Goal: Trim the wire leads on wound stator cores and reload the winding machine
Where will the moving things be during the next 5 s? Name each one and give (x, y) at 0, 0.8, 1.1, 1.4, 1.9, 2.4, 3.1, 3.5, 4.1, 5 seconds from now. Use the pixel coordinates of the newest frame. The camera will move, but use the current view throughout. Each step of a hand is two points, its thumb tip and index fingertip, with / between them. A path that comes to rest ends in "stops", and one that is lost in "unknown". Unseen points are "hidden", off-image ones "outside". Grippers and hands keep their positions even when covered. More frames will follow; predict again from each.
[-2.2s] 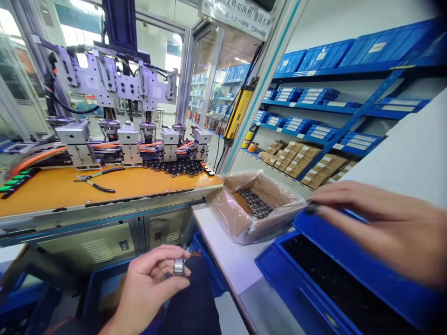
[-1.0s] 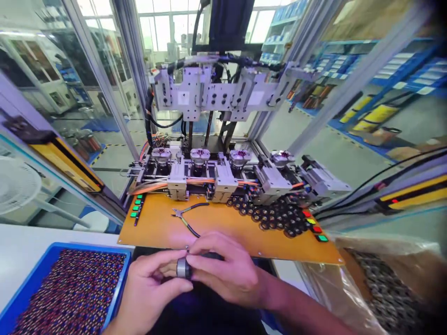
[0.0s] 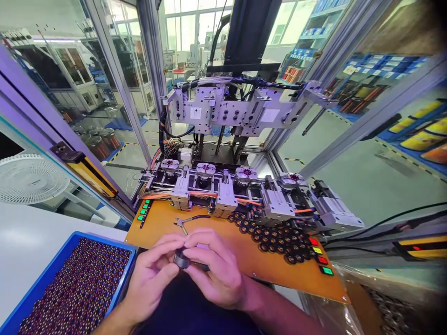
black-handled wire cutters: (185, 223) (185, 223) (185, 223) (185, 223) (185, 223) (188, 226) (172, 224) (188, 190) (181, 155) (180, 157)
unwound steel stator core: (182, 260) (195, 232) (195, 224) (233, 229) hidden hidden hidden hidden hidden hidden
black plastic end cap: (184, 255) (195, 229) (196, 221) (233, 228) hidden hidden hidden hidden hidden hidden
left hand: (179, 267)/(183, 246) (195, 237)/(200, 224) (195, 229)/(198, 219) (180, 233)/(175, 214) (174, 235)/(166, 229) (176, 249)/(175, 243) (168, 230)/(182, 223) (170, 224)/(174, 229) (169, 231)/(173, 227) (173, 231)/(174, 224)
right hand: (187, 263)/(183, 256) (199, 237)/(196, 229) (198, 229)/(195, 222) (237, 238)/(230, 231) (243, 249)/(241, 235) (194, 239)/(194, 220) (191, 219)/(174, 237) (197, 191)/(185, 207) (169, 153)/(173, 156) (171, 158)/(172, 158)

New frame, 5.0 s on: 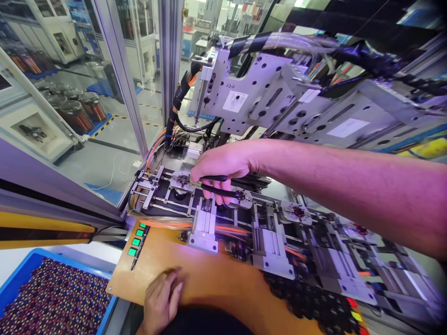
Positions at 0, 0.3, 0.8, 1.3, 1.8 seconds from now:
black-handled wire cutters: (207, 184) (203, 184) (305, 193) (306, 203) (299, 203)
right hand: (192, 185)/(197, 188) (187, 180)/(194, 192) (268, 195)/(285, 206) (274, 203)/(293, 216) (272, 202)/(283, 215)

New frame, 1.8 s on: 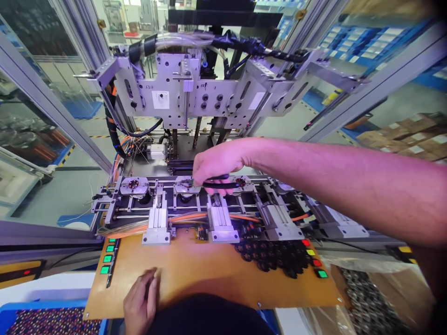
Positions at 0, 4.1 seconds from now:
black-handled wire cutters: (208, 182) (227, 308)
right hand: (195, 187)/(204, 195) outside/(231, 312)

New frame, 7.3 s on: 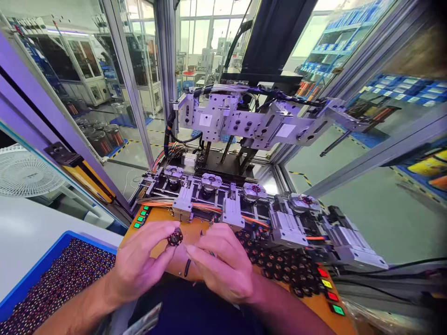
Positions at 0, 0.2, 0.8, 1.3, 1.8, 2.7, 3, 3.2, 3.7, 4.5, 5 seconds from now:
copper-wound stator core: (175, 238) (173, 241) (157, 247) (163, 233) stops
copper-wound stator core: (255, 189) (255, 189) (255, 189) (255, 189) (255, 183) (210, 205) (151, 254) (159, 243) stops
copper-wound stator core: (306, 200) (306, 200) (306, 200) (306, 200) (311, 196) (318, 213) (215, 231) (168, 240) stops
unwound steel stator core: hidden hidden hidden hidden hidden hidden hidden hidden (271, 265) (217, 269) (190, 248)
left hand: (168, 245)/(174, 228) (169, 248)/(164, 224) (160, 249)/(154, 233) (162, 237)/(158, 221) (256, 188)/(259, 182) (210, 206)/(215, 208) (154, 256)/(156, 255) (159, 251)/(158, 249) (168, 255)/(170, 241) (216, 278)/(221, 262) (190, 257)/(193, 242)
right hand: (198, 253)/(188, 252) (203, 261)/(194, 262) (224, 277)/(222, 281) (272, 282)/(268, 273) (312, 199)/(314, 193) (312, 220)/(311, 221) (193, 263)/(191, 265) (180, 258)/(177, 255) (261, 272)/(259, 263) (223, 282)/(221, 276) (193, 256)/(189, 257)

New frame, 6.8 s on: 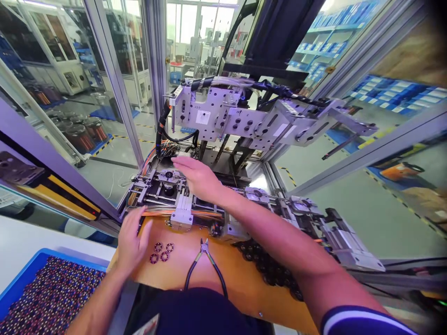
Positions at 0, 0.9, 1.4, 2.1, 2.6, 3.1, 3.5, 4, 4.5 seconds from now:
unwound steel stator core: hidden (254, 255) (234, 291) (217, 178) stops
left hand: (152, 221)/(149, 207) (195, 234)/(192, 201) (237, 304)/(240, 280) (172, 255)/(167, 235) (166, 254)/(161, 238) (162, 249)/(160, 236) (203, 195)/(207, 182) (211, 189)/(216, 183) (222, 267)/(238, 243)
right hand: (186, 174)/(170, 169) (257, 260)/(254, 256) (244, 304)/(243, 303) (221, 183)/(218, 187) (215, 180)/(214, 185) (221, 187)/(213, 188) (246, 187)/(231, 172) (296, 316)/(284, 295) (280, 283)/(271, 279)

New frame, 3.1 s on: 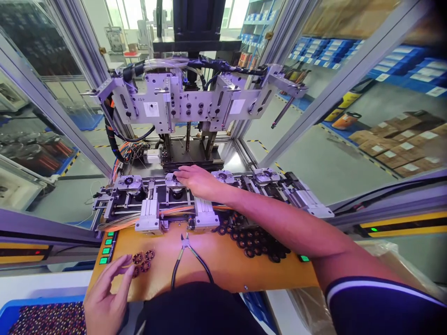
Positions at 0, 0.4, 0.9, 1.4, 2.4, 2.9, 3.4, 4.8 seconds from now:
unwound steel stator core: hidden hidden hidden (260, 253) (236, 171) (228, 170) (228, 173) (236, 177)
left hand: (130, 269)/(127, 256) (161, 200)/(165, 185) (174, 189)/(179, 181) (187, 271)/(192, 245) unknown
right hand: (184, 184)/(178, 187) (200, 180)/(183, 169) (269, 287)/(256, 272) (255, 258)/(248, 257) (231, 177)/(228, 180) (225, 173)/(221, 176) (235, 178)/(222, 177) (253, 282)/(249, 281)

